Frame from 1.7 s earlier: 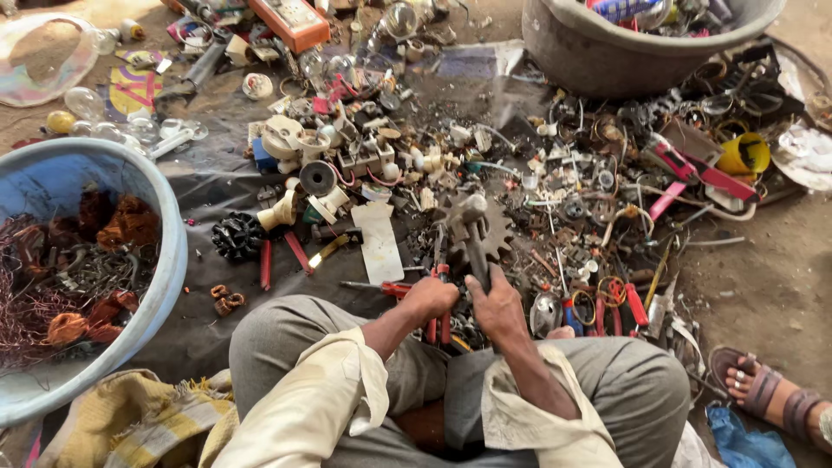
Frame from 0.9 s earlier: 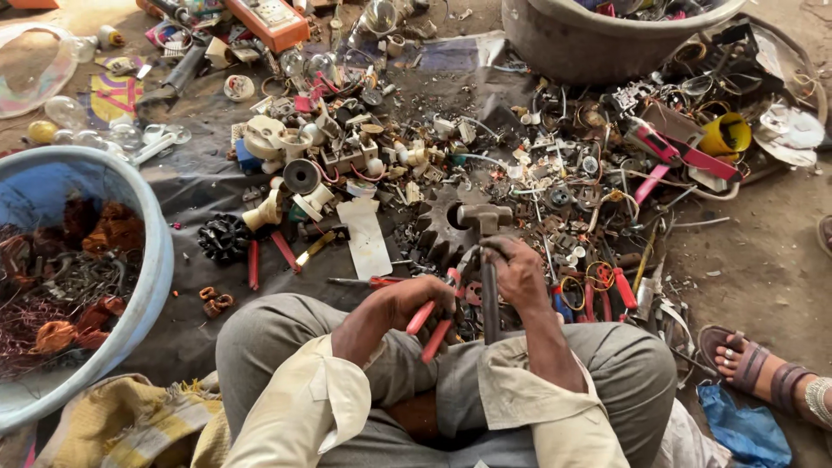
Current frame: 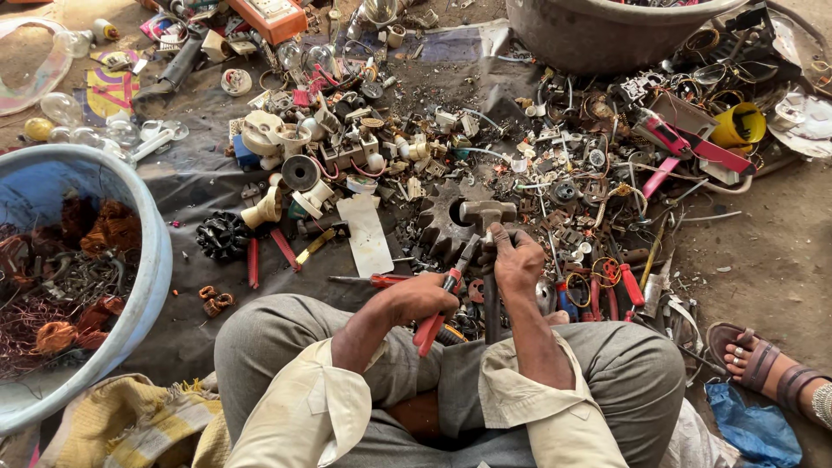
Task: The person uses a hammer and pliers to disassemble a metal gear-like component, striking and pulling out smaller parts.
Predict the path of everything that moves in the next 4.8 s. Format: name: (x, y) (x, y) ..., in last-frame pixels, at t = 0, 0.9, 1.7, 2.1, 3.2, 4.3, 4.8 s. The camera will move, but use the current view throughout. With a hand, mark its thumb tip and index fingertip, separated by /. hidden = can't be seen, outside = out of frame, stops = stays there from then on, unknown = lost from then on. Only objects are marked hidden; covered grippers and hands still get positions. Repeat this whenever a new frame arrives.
metal hammer: (490, 264) (490, 264) (496, 256) (494, 260) (481, 231) (487, 222) (462, 232)
red-handled pliers: (450, 285) (446, 276) (427, 264) (429, 267) (436, 264) (430, 254) (428, 260)
small metal component: (485, 239) (477, 233) (436, 217) stops
left hand: (450, 308)/(446, 310) (453, 304)/(447, 300) (435, 281)/(423, 269) (436, 290)/(431, 290) (448, 280)/(443, 280) (447, 274)/(447, 281) (444, 274)/(444, 282)
right hand: (495, 227)/(492, 238) (484, 223)/(482, 232) (494, 259)/(501, 257) (485, 264)/(481, 273) (476, 254)/(489, 245) (481, 249)/(488, 248) (466, 261)/(475, 266)

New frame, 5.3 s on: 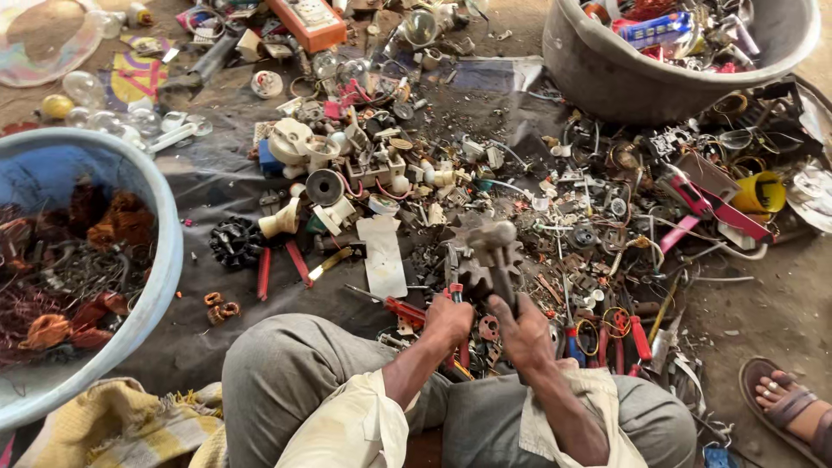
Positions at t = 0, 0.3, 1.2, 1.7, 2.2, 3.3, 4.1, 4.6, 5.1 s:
metal hammer: (502, 276) (510, 278) (498, 276) (493, 271) (502, 277) (524, 273) (578, 283) (689, 317) (729, 269)
left hand: (462, 311)/(454, 314) (470, 313)/(462, 317) (463, 313)/(460, 303) (463, 314)/(449, 314) (460, 314)/(449, 311) (467, 315)/(460, 290) (463, 315)/(460, 309) (463, 317)/(455, 297) (460, 310)/(453, 299)
right hand: (495, 301)/(505, 315) (504, 302)/(509, 312) (498, 294)/(502, 297) (490, 292)/(502, 303) (494, 297)/(501, 309) (517, 291)/(517, 295) (518, 303)/(511, 297) (543, 308)/(539, 294) (664, 318)/(628, 291)

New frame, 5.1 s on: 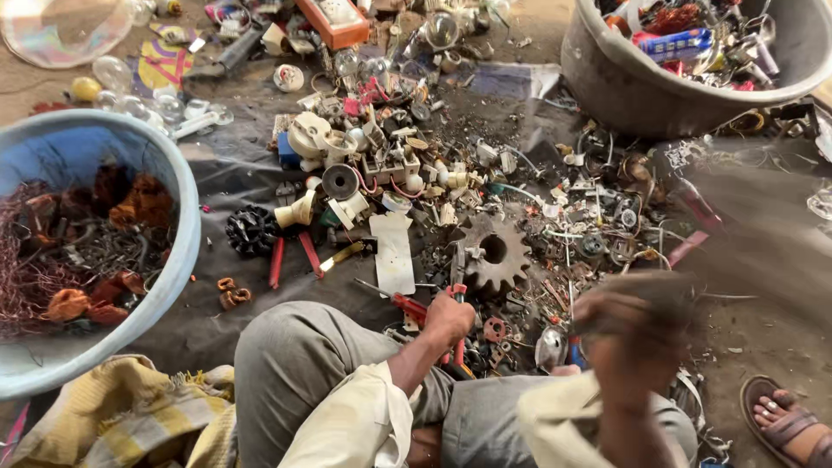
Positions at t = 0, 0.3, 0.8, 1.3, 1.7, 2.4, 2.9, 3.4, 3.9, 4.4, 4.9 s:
metal hammer: (728, 266) (506, 274) (669, 299) (724, 241) (501, 271) (549, 307) (587, 322) stops
red-handled pliers: (456, 291) (461, 288) (454, 290) (449, 283) (453, 294) (461, 299) (470, 325) (476, 332) (479, 327) (483, 337) (481, 333)
small metal component: (473, 252) (472, 251) (470, 250) (465, 242) (466, 256) (482, 262) (516, 293) (523, 301) (529, 292) (537, 306) (531, 297)
left hand: (463, 308)/(457, 297) (467, 308)/(461, 297) (463, 312)/(455, 299) (460, 302)/(455, 282) (459, 308)/(448, 297) (468, 330)/(463, 314) (473, 362)/(472, 339) (477, 368)/(477, 344) (483, 370)/(485, 347) (473, 371)/(477, 357) (475, 368)/(473, 354)
right hand: (665, 315)/(630, 289) (510, 296)/(518, 299) (549, 295)/(544, 281) (666, 298)/(648, 284) (505, 303)/(505, 316) (509, 293)/(526, 296) (532, 274)/(522, 284) (540, 273)/(529, 280) (555, 275)/(540, 280) (542, 277)/(538, 294) (547, 277)/(536, 280)

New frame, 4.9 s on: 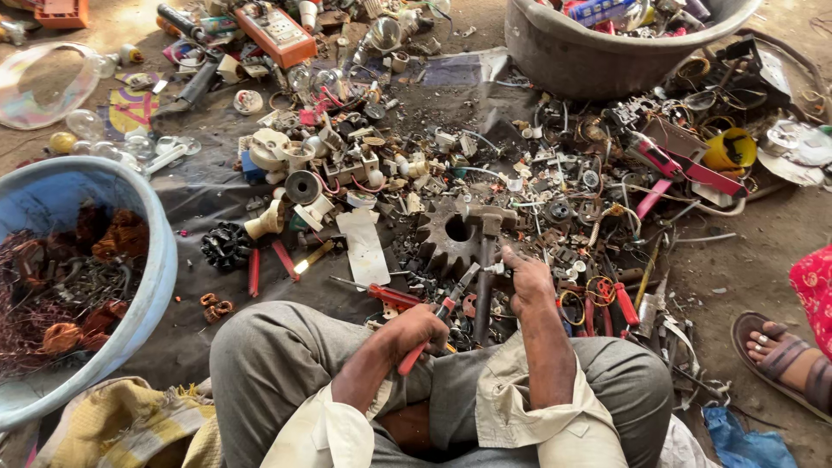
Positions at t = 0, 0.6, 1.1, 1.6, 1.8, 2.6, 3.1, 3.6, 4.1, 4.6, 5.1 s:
metal hammer: (486, 264) (486, 264) (486, 264) (486, 264) (486, 264) (486, 264) (486, 264) (486, 264) (465, 263) (437, 256) (442, 258)
red-handled pliers: (446, 307) (438, 299) (407, 277) (401, 321) stops
small metal component: (495, 268) (477, 260) (477, 257) (435, 273) (432, 274) (429, 275) (443, 267) (449, 260) (435, 240) hidden hidden
left hand: (443, 340)/(441, 329) (447, 329)/(444, 317) (420, 280)/(403, 260) (428, 263)/(437, 269) (429, 264)/(438, 272) (425, 261)/(430, 268) (430, 261)/(431, 263) (442, 257)/(438, 262) (426, 249)/(426, 257) stops
right hand: (506, 245)/(498, 250) (489, 248)/(484, 247) (490, 246)/(489, 243) (441, 266)/(440, 272) (438, 265)/(438, 276) (440, 269)/(438, 269) (452, 266)/(449, 259) (458, 255)/(460, 245) (475, 259)/(485, 262) (469, 288)/(484, 252) (472, 282)/(488, 248)

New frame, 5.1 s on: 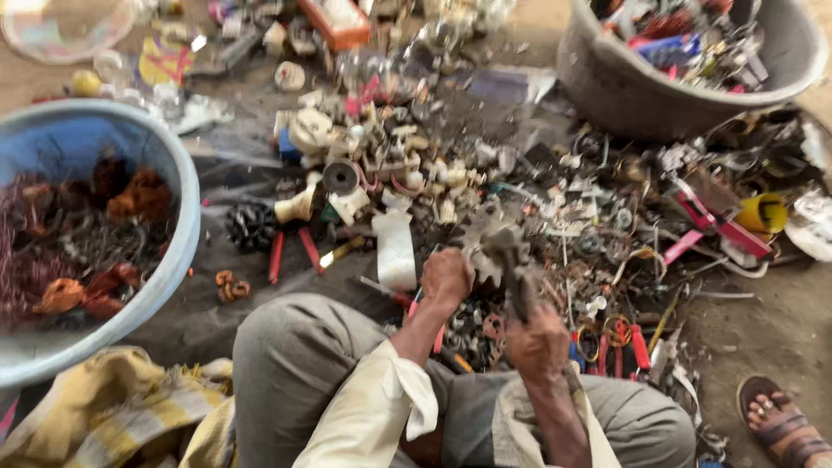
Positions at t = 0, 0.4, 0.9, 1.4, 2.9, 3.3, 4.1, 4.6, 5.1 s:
metal hammer: (515, 278) (521, 275) (513, 275) (527, 276) (532, 298) stops
small metal component: hidden hidden hidden hidden (466, 300) (464, 310) (474, 304) (478, 300) (475, 284)
left hand: (465, 258)/(460, 269) (466, 261)/(460, 271) (463, 266)/(458, 269) (457, 265)/(453, 267) (451, 293)/(453, 285) (453, 299)/(457, 287) (457, 309)/(462, 295) (464, 306)/(469, 296) (459, 286)/(461, 278)
right hand: (507, 301)/(529, 269) (510, 304)/(534, 270) (506, 309)/(528, 279) (512, 302)/(538, 269) (478, 311)/(474, 292) (469, 324)/(473, 314) (497, 305)/(488, 295) (498, 299)/(489, 290) (507, 287)/(506, 276)

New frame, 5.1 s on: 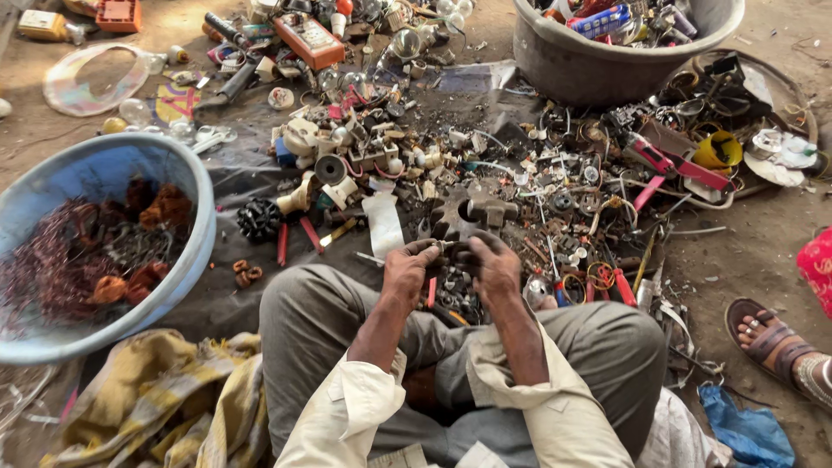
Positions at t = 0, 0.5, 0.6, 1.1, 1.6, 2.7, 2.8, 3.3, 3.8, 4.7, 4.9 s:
metal hammer: (494, 229) (486, 236) (484, 232) (458, 207) (453, 197) (465, 199) (475, 186) (469, 187) (467, 197) stops
small metal component: (449, 244) (437, 217) (437, 217) (432, 215) (429, 212) (438, 215) (439, 224) (437, 227) (437, 220) stops
left hand: (434, 247)/(436, 242) (436, 217)/(435, 215) (436, 216)/(436, 214) (432, 215)/(434, 214) (432, 212)/(433, 210) (433, 218)/(433, 218) (435, 219)/(433, 219) (432, 223)/(430, 224) (433, 220)/(432, 219) (424, 217)/(425, 211) (426, 216)/(427, 213)
right hand: (476, 243)/(476, 235) (485, 246)/(480, 258) (488, 243)/(478, 255) (462, 242)/(481, 230) (468, 237)/(484, 210) (473, 241)/(488, 213) (482, 232)/(498, 204) (478, 232)/(493, 203) (473, 235)/(488, 212) (464, 231)/(467, 235) (468, 230)/(470, 231)

